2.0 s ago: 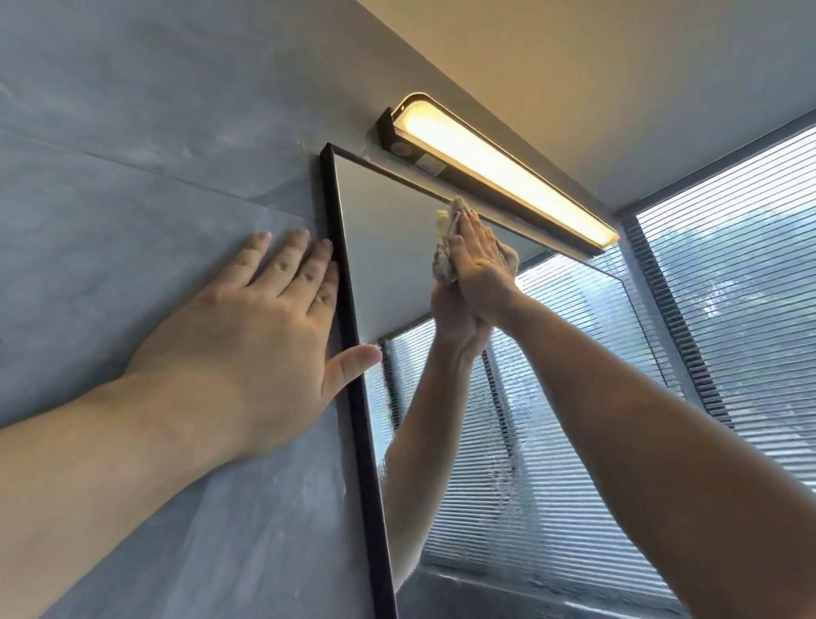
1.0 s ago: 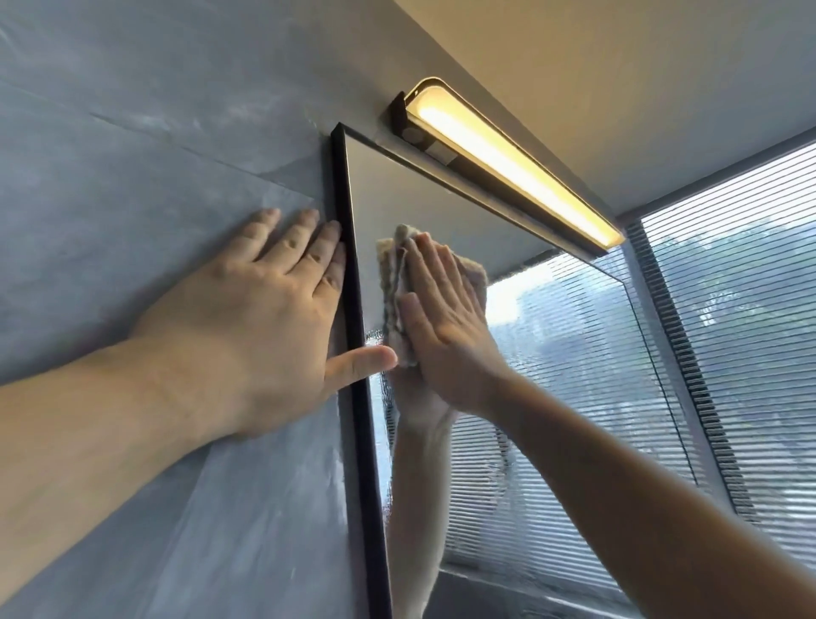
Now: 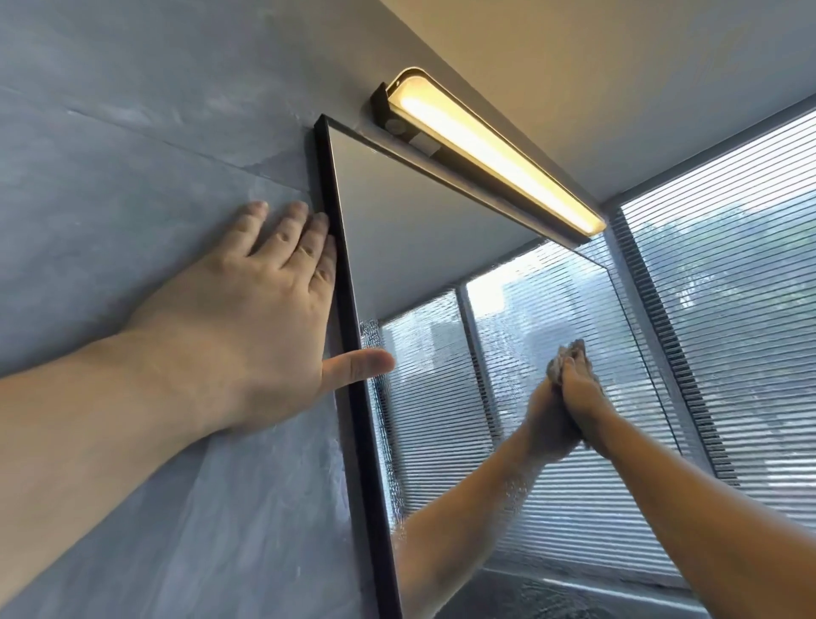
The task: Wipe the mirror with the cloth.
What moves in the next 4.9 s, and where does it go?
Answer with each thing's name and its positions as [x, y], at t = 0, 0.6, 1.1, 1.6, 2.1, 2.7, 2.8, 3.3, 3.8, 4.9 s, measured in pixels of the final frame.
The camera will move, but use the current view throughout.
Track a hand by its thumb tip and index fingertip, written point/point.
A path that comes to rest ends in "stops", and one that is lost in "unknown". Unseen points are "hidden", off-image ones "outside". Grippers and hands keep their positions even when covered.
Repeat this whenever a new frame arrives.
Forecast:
small grey cleaning cloth: [565, 364] [391, 341] [535, 349] [474, 377] [438, 372] [399, 305] [390, 290] [392, 362] [422, 523] [446, 560]
left hand: [392, 338]/[323, 223] [393, 463]/[338, 248] [412, 494]/[329, 277] [408, 505]/[341, 281] [408, 541]/[340, 312] [407, 538]/[342, 307] [409, 538]/[344, 308] [407, 538]/[342, 312] [413, 571]/[343, 330] outside/[349, 359]
right hand: [565, 356]/[577, 348] [380, 363]/[373, 291] [532, 345]/[540, 323] [467, 382]/[475, 330] [434, 381]/[432, 320] [391, 311]/[395, 252] [376, 298]/[379, 242] [377, 381]/[373, 306] [408, 561]/[400, 460] [435, 604]/[438, 497]

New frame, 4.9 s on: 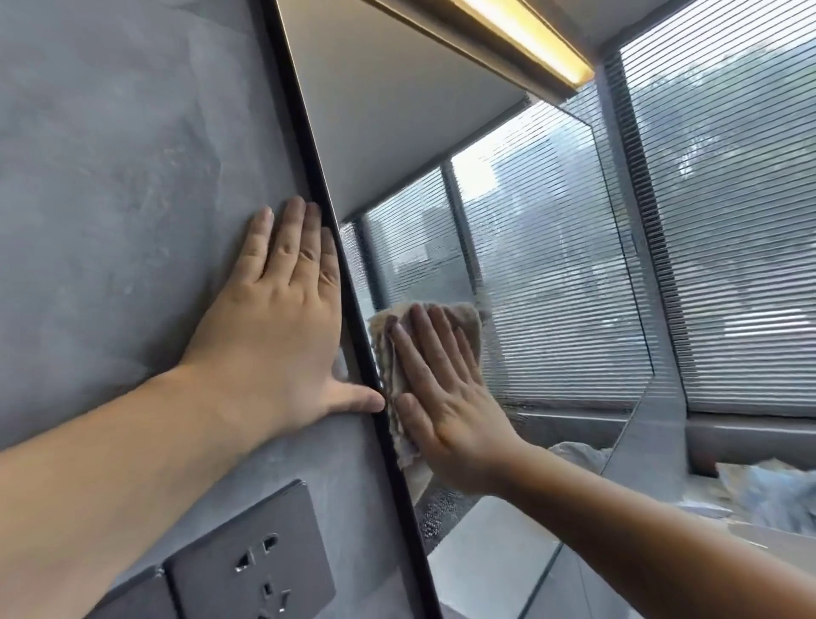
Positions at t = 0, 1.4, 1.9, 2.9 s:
small grey cleaning cloth: [414, 360] [473, 439] [543, 407] [586, 426]
left hand: [406, 388]/[318, 206] [429, 469]/[328, 295] [436, 494]/[331, 330] [438, 477]/[333, 324]
right hand: [407, 386]/[407, 319] [461, 452]/[480, 396] [542, 408]/[559, 392] [589, 423]/[594, 427]

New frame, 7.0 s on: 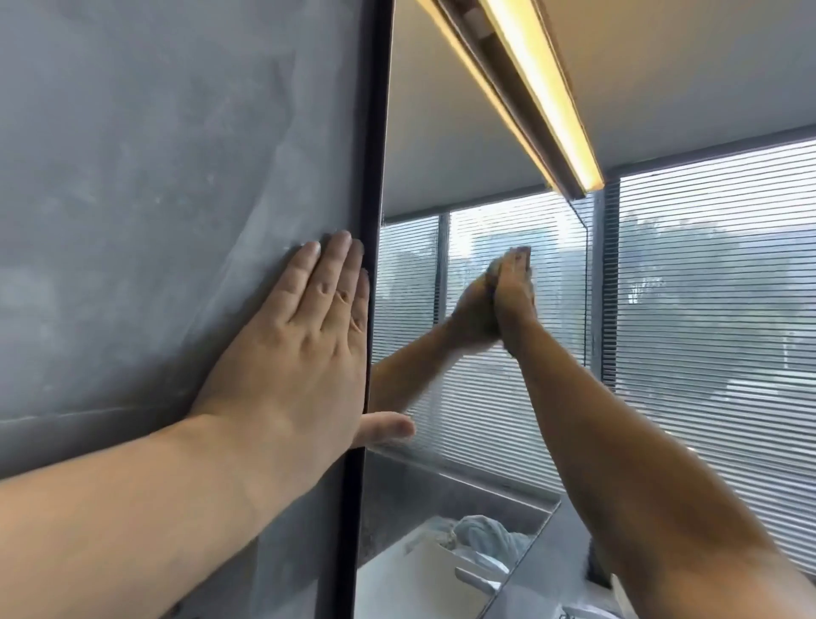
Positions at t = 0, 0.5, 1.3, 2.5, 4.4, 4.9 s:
small grey cleaning cloth: [505, 265] [483, 201] [416, 101] [478, 108] hidden [546, 203]
left hand: [426, 409]/[350, 253] [378, 363]/[345, 255] [398, 231]/[354, 167] [414, 233]/[383, 100] [437, 133]/[373, 60] unknown
right hand: [510, 257]/[503, 253] [482, 196]/[496, 172] [409, 100]/[417, 50] [480, 101]/[489, 87] unknown

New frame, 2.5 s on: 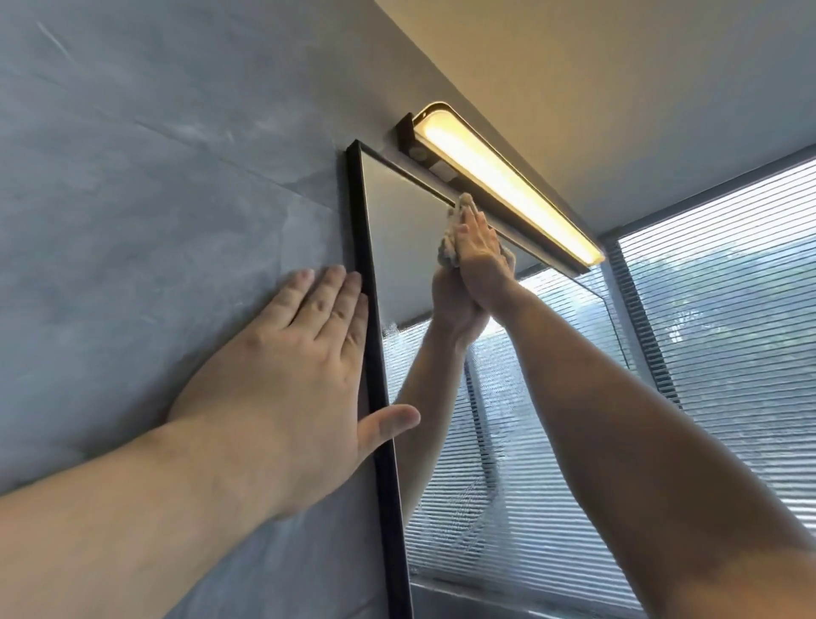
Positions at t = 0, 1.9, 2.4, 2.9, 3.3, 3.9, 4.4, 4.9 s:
small grey cleaning cloth: [462, 232] hidden [553, 287] [464, 236] [454, 256] [447, 253] [395, 288] [423, 314]
left hand: [423, 408]/[367, 276] [424, 302]/[354, 236] unknown

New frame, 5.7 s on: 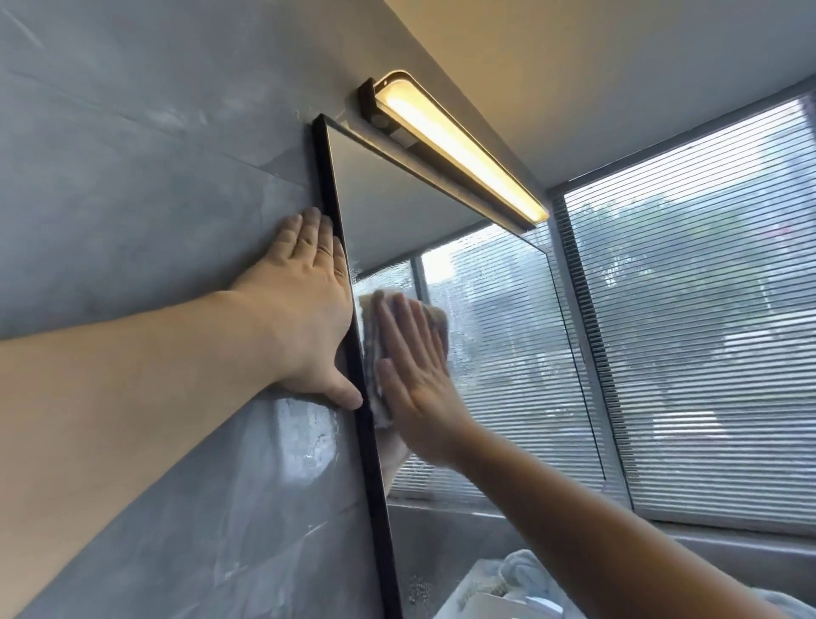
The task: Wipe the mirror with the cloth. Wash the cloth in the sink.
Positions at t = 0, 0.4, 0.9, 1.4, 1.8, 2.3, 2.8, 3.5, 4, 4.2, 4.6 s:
small grey cleaning cloth: [389, 345] [487, 365] [450, 326] [397, 269] [439, 298] [392, 407] [457, 425] outside outside outside outside
left hand: [370, 394]/[336, 230] [368, 409]/[337, 241] [370, 408]/[337, 242] [374, 406]/[339, 239] [375, 405]/[336, 239] [378, 401]/[333, 239] [390, 508]/[352, 343] outside outside outside outside
right hand: [386, 359]/[394, 300] [489, 356]/[500, 340] unknown

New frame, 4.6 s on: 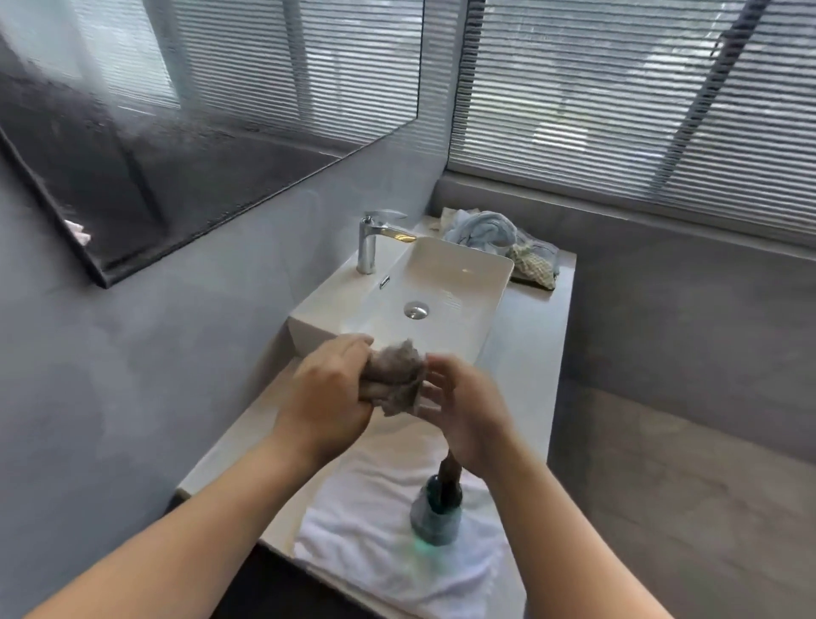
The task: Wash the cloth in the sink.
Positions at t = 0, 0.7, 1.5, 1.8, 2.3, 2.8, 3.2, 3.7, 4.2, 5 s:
small grey cleaning cloth: [394, 375] [417, 351] [417, 327] hidden hidden hidden [418, 331] [413, 306] [415, 320] [418, 341]
left hand: [361, 390]/[370, 367] [422, 320]/[426, 326] [407, 314]/[410, 321] [392, 327]/[398, 330] [402, 341]/[404, 347] [399, 344]/[402, 348] [394, 335]/[421, 317] [410, 326]/[431, 313] [403, 324]/[406, 324] [407, 358]/[410, 341]
right hand: [422, 356]/[405, 367] [407, 368]/[409, 356] [388, 338]/[417, 326] [408, 352]/[412, 344] [424, 355]/[417, 355] [426, 355]/[418, 358] [407, 348]/[408, 345] [383, 331]/[403, 321] [408, 347]/[412, 337] [435, 348]/[429, 350]

